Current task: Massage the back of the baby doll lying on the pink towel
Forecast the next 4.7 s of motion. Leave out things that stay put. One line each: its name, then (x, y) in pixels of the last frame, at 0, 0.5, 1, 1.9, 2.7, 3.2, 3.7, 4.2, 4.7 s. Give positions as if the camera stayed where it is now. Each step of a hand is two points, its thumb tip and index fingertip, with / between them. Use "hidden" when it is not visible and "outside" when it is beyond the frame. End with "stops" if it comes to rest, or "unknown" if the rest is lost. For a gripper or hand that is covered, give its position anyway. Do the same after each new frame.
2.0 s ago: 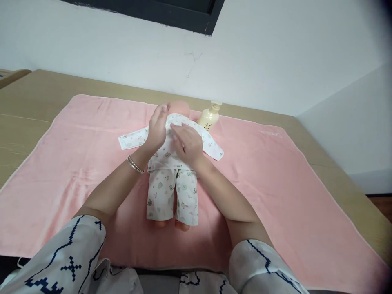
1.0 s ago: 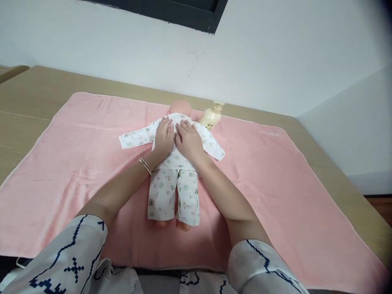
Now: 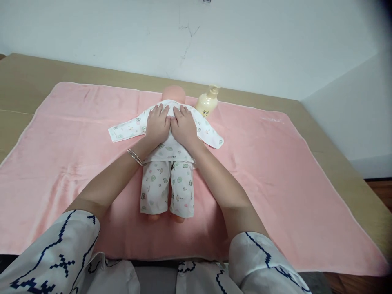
left hand: (173, 115)/(171, 107) (172, 116)/(170, 109) (170, 118)/(172, 108) (167, 121)/(172, 117) (166, 120)/(167, 112) (168, 118)/(168, 109) (170, 119)/(173, 108) (170, 118)/(169, 110) (167, 119)/(169, 113)

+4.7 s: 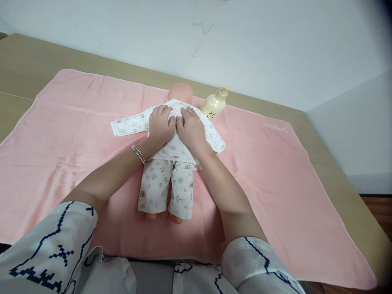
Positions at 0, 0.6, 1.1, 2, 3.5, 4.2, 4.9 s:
left hand: (172, 116)/(174, 110) (170, 115)/(174, 112) (174, 118)/(177, 118) (176, 113)/(174, 108) (175, 117)/(174, 110) (175, 115)/(176, 108) (174, 111)/(175, 105)
right hand: (179, 118)/(182, 108) (179, 119)/(181, 115) (179, 117)/(178, 113) (180, 118)/(188, 108) (178, 120)/(181, 108) (179, 118)/(180, 106) (184, 115)/(185, 101)

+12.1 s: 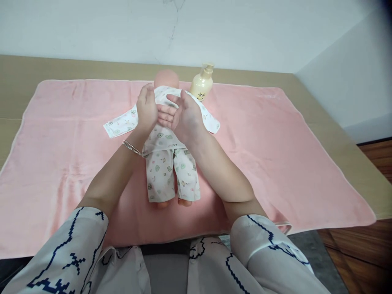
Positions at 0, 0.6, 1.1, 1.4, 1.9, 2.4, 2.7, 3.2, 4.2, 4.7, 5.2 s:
left hand: (149, 85)/(156, 88) (156, 100)/(157, 96) (149, 105)/(151, 98) (147, 106)/(148, 98) (150, 110)/(152, 100) (151, 109)/(154, 101) (152, 108)/(156, 101) (156, 105)/(158, 99) (166, 105)/(163, 96) (166, 107)/(167, 101) (167, 108)/(167, 103)
right hand: (178, 90)/(161, 97) (169, 109)/(167, 99) (166, 107)/(162, 98) (165, 105)/(161, 97) (166, 107)/(160, 100) (164, 113)/(160, 102) (171, 104)/(175, 94) (173, 108)/(167, 101) (169, 107)/(167, 96) (170, 108)/(170, 98) (171, 109)/(169, 100)

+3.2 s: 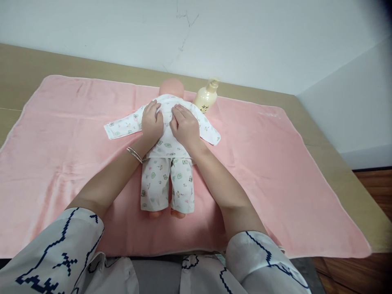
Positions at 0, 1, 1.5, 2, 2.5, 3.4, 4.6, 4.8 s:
left hand: (159, 111)/(162, 105) (170, 112)/(168, 103) (170, 114)/(171, 108) (170, 115)/(171, 110) (169, 115)/(169, 114) (166, 115)/(168, 115) (169, 114)/(172, 110) (168, 112)/(166, 106)

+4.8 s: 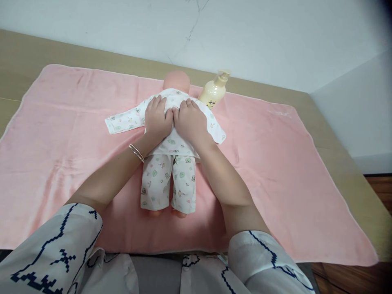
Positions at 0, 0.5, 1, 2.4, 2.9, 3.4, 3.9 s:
left hand: (173, 107)/(171, 100) (171, 108)/(173, 107) (173, 108)/(172, 103) (174, 109)/(174, 99) (175, 108)/(173, 102) (171, 107)/(170, 100) (166, 103)/(166, 99)
right hand: (176, 108)/(183, 102) (177, 105)/(180, 106) (177, 105)/(180, 101) (178, 104)/(180, 94) (177, 107)/(178, 94) (174, 109)/(177, 97) (176, 109)/(174, 96)

